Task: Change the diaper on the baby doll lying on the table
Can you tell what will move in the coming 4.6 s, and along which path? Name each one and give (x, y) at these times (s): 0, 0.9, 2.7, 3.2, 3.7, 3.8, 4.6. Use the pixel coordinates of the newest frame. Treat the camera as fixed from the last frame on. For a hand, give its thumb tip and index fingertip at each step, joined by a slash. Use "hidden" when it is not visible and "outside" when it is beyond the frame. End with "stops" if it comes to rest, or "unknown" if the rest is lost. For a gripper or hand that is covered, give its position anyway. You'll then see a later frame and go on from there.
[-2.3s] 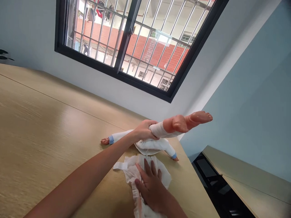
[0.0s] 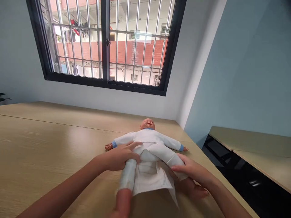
white printed diaper: (150, 176) (149, 183) (146, 153) (146, 155) (149, 159) stops
left hand: (128, 163)/(139, 166) (139, 167)/(153, 162) (139, 149)/(143, 145) (137, 141)/(135, 138) (154, 149)/(159, 149) (154, 149)/(159, 148) (153, 144)/(150, 143)
right hand: (174, 168)/(171, 164) (170, 202)/(158, 202) (151, 139)/(156, 141) (150, 142)/(155, 143) (166, 140)/(169, 144) (167, 145)/(170, 150) (167, 178)/(163, 170)

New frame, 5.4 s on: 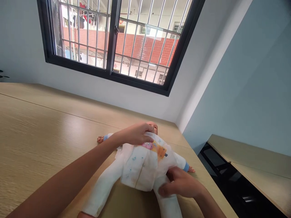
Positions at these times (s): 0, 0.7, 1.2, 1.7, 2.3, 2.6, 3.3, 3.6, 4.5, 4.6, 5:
white printed diaper: (144, 163) (142, 163) (141, 168) (139, 169) (139, 168) (138, 168) (137, 167) (137, 167) (139, 169) stops
left hand: (152, 141)/(149, 140) (146, 141)/(142, 142) (156, 157)/(155, 159) (155, 157)/(154, 159) (155, 158)/(152, 156) (154, 156)/(151, 156) (152, 154)/(150, 155) (151, 155)/(151, 156) (164, 162)/(167, 166) (166, 166)/(165, 169) (164, 171)/(160, 170)
right hand: (163, 192)/(154, 180) (159, 150)/(157, 148) (161, 151)/(160, 153) (164, 167)/(161, 163) (159, 164)/(153, 156) (153, 163)/(152, 152) (153, 164)/(152, 161) (158, 170)/(157, 169) (169, 164)/(168, 160) (170, 165)/(170, 161) (174, 172)/(174, 166)

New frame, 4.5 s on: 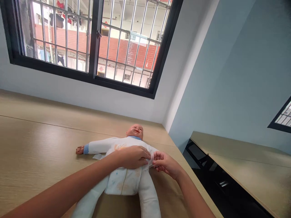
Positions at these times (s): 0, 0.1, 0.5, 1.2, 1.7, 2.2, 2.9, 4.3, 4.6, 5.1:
white printed diaper: (124, 173) (124, 173) (125, 175) (123, 177) (123, 179) (123, 180) (123, 173) (120, 177) (120, 180) (123, 175)
left hand: (148, 162)/(151, 165) (149, 165)/(149, 168) (149, 171)/(145, 171) (143, 166)/(141, 170) (143, 169)/(148, 155) (144, 169)/(147, 141) unknown
right hand: (152, 163)/(153, 160) (154, 164)/(154, 160) (158, 170)/(158, 165) (159, 164)/(163, 161) (146, 158)/(149, 155) (140, 158)/(138, 151) (138, 160)/(130, 163) (106, 162)/(114, 168) (101, 169)/(106, 170) (126, 155)/(121, 155)

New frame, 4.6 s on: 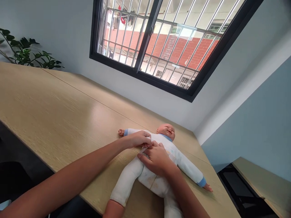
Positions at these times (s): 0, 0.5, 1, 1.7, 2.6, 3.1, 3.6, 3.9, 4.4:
white printed diaper: (153, 172) (156, 169) (157, 170) (158, 171) (159, 168) (158, 169) (157, 169) (159, 169) (157, 171)
left hand: (150, 143)/(147, 142) (157, 145)/(152, 147) (159, 149)/(154, 150) (162, 151)/(160, 152) (146, 153)/(157, 149) (149, 150)/(156, 153) (149, 148)/(154, 152) (151, 150)/(162, 147) (157, 161)/(166, 158)
right hand: (140, 155)/(142, 157) (161, 152)/(156, 149) (160, 152)/(161, 154) (172, 157)/(170, 159) (180, 166)/(176, 164) (173, 167)/(171, 165) (171, 168)/(172, 167) (179, 163)/(175, 163) (167, 166)/(162, 158)

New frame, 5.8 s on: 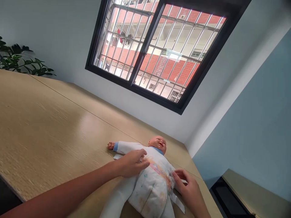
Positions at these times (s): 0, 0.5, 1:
white printed diaper: (151, 189) (135, 212) outside
left hand: (148, 160)/(147, 158) (140, 196)/(151, 171) outside/(144, 217)

